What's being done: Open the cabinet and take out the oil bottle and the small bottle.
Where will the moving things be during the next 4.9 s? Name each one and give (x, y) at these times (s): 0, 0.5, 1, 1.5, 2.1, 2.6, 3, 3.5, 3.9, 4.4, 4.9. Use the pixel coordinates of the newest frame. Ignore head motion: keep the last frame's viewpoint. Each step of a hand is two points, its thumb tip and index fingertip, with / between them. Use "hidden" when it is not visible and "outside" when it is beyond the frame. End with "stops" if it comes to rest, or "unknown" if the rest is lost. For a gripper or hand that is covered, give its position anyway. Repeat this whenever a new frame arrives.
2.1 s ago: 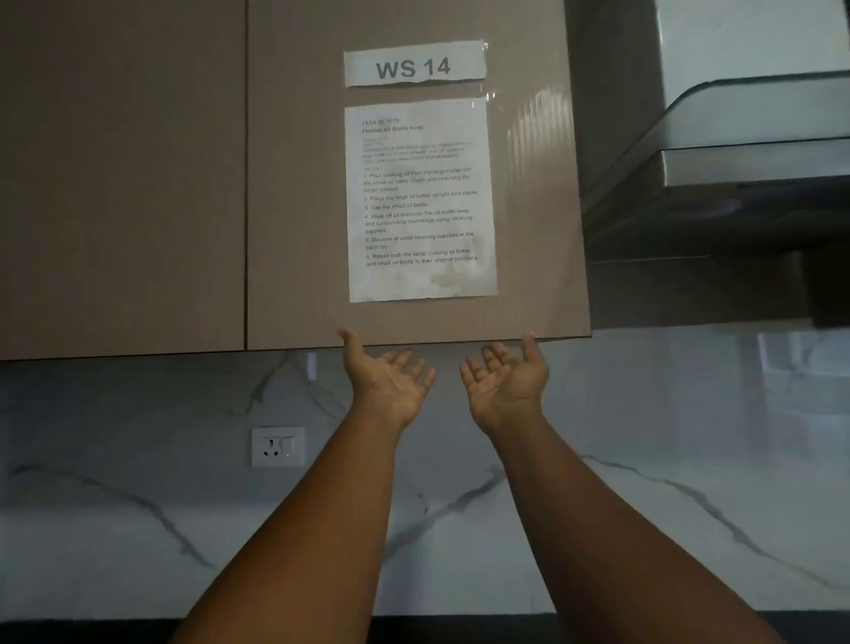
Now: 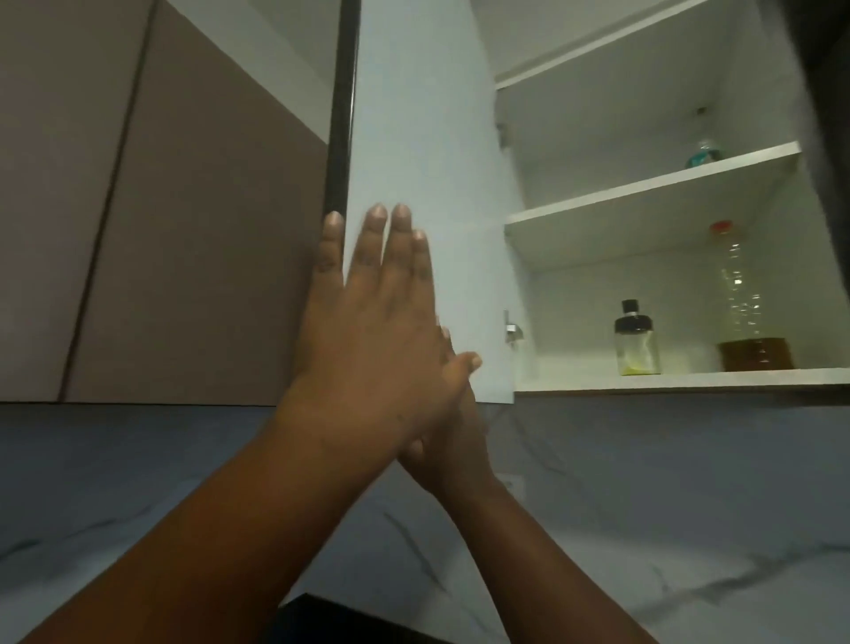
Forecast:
brown cabinet door with white inside: (422, 179) (392, 203) (372, 211) (408, 256) (408, 256) (408, 256) (408, 256) (408, 256) (408, 256) hidden hidden
large clear plastic oil bottle: (744, 305) (744, 305) (744, 305) (744, 305) (744, 305) (738, 308) (737, 303) (758, 287) (791, 423) outside outside
small glass bottle with black collar: (636, 345) (636, 345) (636, 345) (636, 345) (636, 345) (636, 346) (648, 343) (684, 346) (726, 521) outside outside
black lid with spout: (631, 311) (631, 311) (631, 311) (631, 311) (631, 311) (630, 310) (642, 302) (680, 296) (720, 459) outside outside
red bottle cap: (721, 227) (721, 227) (721, 227) (721, 227) (721, 227) (719, 233) (720, 222) (734, 184) (748, 300) (747, 560) outside
left hand: (477, 338)/(428, 204) (345, 355)/(310, 267) (439, 352)/(396, 273) (700, 339)/(652, 282) (672, 351)/(611, 306) (662, 353)/(604, 328) (675, 343)/(637, 321) (721, 348)/(673, 310) (775, 543)/(703, 464) outside outside
right hand: (386, 397)/(412, 336) (325, 392)/(358, 335) (408, 394)/(431, 330) (682, 359)/(696, 303) (726, 348)/(770, 297) (710, 345)/(775, 300) (721, 347)/(752, 310) (720, 337)/(766, 284) (765, 495)/(795, 414) outside outside

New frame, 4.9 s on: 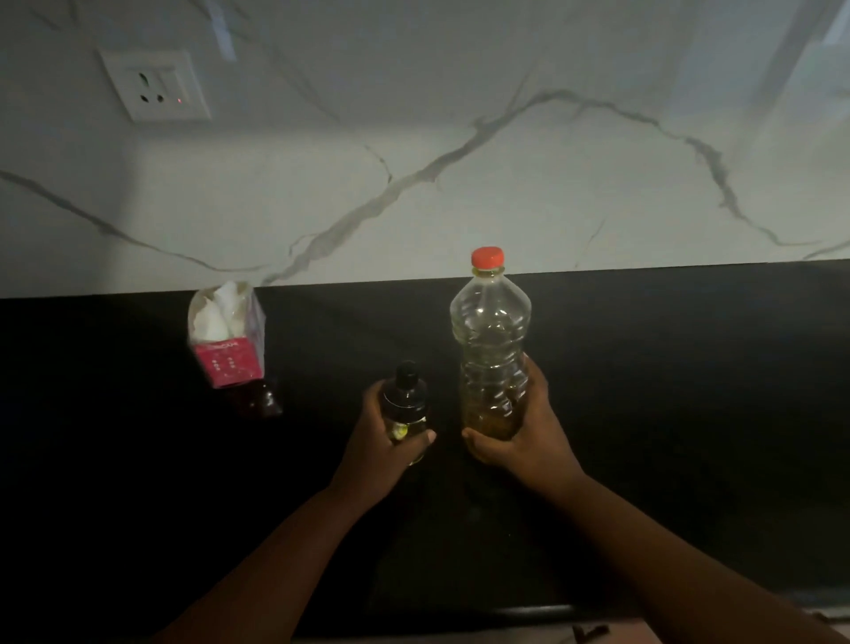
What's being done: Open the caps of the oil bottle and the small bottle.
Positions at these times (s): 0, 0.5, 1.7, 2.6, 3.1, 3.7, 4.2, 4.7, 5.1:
large clear plastic oil bottle: (493, 352) (509, 365) (509, 375) (509, 375) (509, 375) (513, 375) (503, 372) stops
black lid with spout: (406, 382) (403, 391) (448, 453) (568, 443) (588, 426) stops
red bottle cap: (487, 258) (522, 279) (518, 278) (518, 278) (518, 278) (536, 263) (551, 249) (654, 425) (634, 451)
left hand: (433, 438)/(399, 383) (430, 441)/(400, 391) (423, 431)/(399, 393) (433, 436)/(401, 394) (427, 430)/(379, 387) (559, 378)/(496, 305) (534, 373)/(482, 306) (532, 377)/(474, 316) (539, 378)/(477, 324)
right hand: (463, 438)/(517, 347) (472, 447)/(528, 363) (446, 468)/(457, 441) (564, 464)/(572, 448) (573, 456)/(605, 393) (486, 274)/(487, 242) (523, 259)/(520, 235) (637, 437)/(655, 437) (618, 454)/(638, 406)

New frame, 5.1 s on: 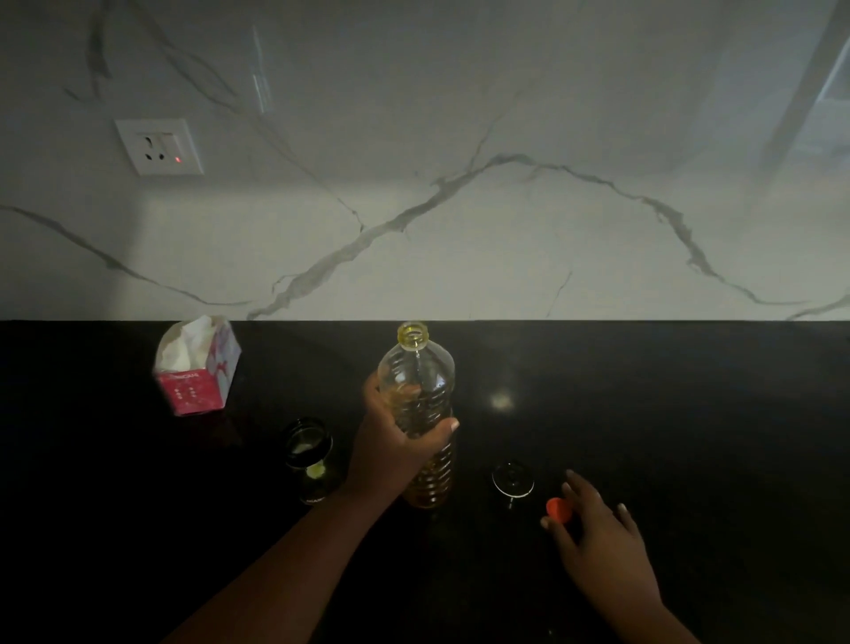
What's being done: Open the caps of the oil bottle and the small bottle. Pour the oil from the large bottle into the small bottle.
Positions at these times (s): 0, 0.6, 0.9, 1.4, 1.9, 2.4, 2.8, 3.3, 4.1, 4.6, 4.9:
large clear plastic oil bottle: (420, 414) (405, 394) (386, 392) (388, 380) (408, 399) (418, 409) (416, 408) (419, 405) (421, 405) (418, 398) (417, 397)
small glass bottle with black collar: (312, 461) (312, 461) (312, 461) (312, 461) (297, 461) (298, 465) (293, 468) (290, 471) (286, 477) stops
left hand: (455, 427)/(398, 370) (437, 392)/(405, 352) (415, 398)/(404, 346) (349, 450)/(310, 364) (326, 466)/(319, 421) (323, 468)/(322, 427) (319, 472)/(319, 431) (316, 475)/(318, 430) (314, 480)/(314, 434) stops
right hand: (543, 512)/(571, 462) (392, 443)/(413, 342) (365, 425)/(371, 341) (354, 414)/(345, 336) (388, 436)/(377, 372) (389, 447)/(378, 381) (384, 450)/(369, 379) (384, 446)/(364, 375) (386, 450)/(363, 378) (382, 443)/(358, 372) (378, 440)/(355, 371)

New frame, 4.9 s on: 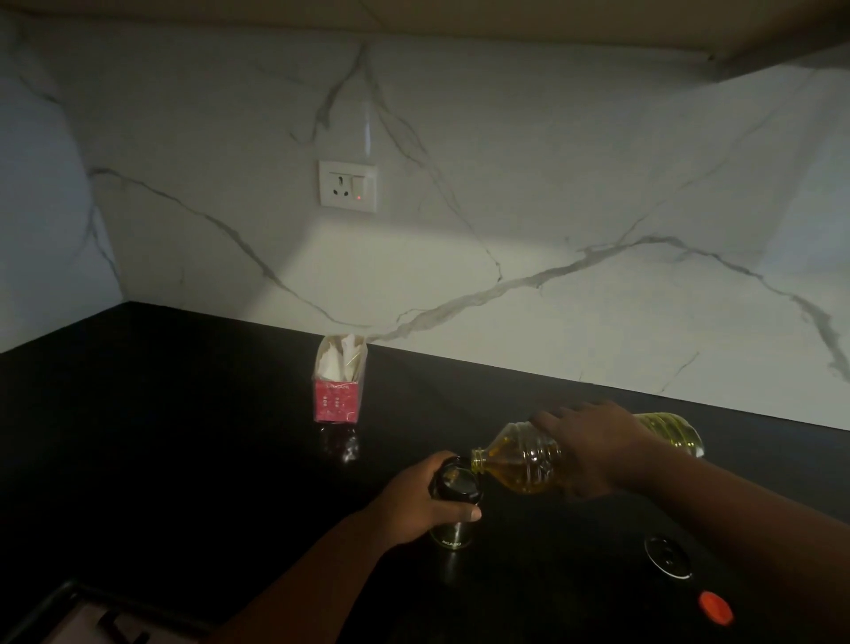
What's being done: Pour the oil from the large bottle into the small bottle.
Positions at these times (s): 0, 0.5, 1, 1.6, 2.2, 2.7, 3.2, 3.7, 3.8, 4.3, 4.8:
large clear plastic oil bottle: (587, 451) (588, 449) (589, 446) (593, 448) (590, 445) (587, 440) (589, 436) (588, 432) stops
right hand: (551, 487)/(525, 414) (552, 485)/(525, 410) (553, 483)/(528, 410) (559, 485)/(532, 413) (553, 481)/(526, 407) (551, 474)/(524, 401) (552, 470)/(527, 398) (554, 468)/(528, 396) (554, 467)/(528, 395) (552, 460)/(529, 391) (547, 461)/(525, 390)

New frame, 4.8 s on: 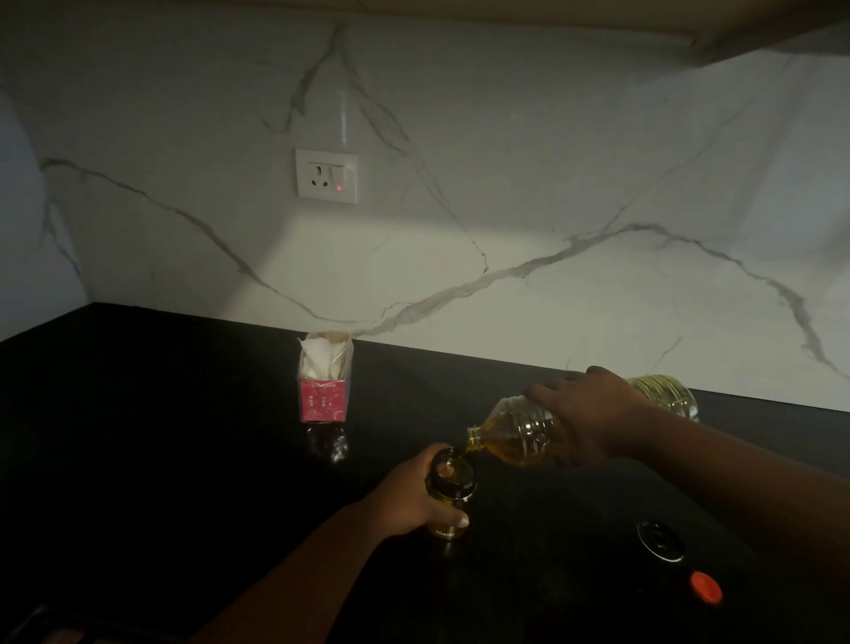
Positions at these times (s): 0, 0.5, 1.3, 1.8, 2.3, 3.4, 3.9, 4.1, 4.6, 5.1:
right hand: (542, 454)/(518, 383) (545, 458)/(519, 386) (546, 466)/(521, 394) (546, 468)/(520, 396) (544, 472)/(516, 400) (540, 467)/(512, 394) (541, 465)/(514, 394) (539, 467)/(512, 394) (535, 465)/(508, 394) (532, 462)/(508, 391)

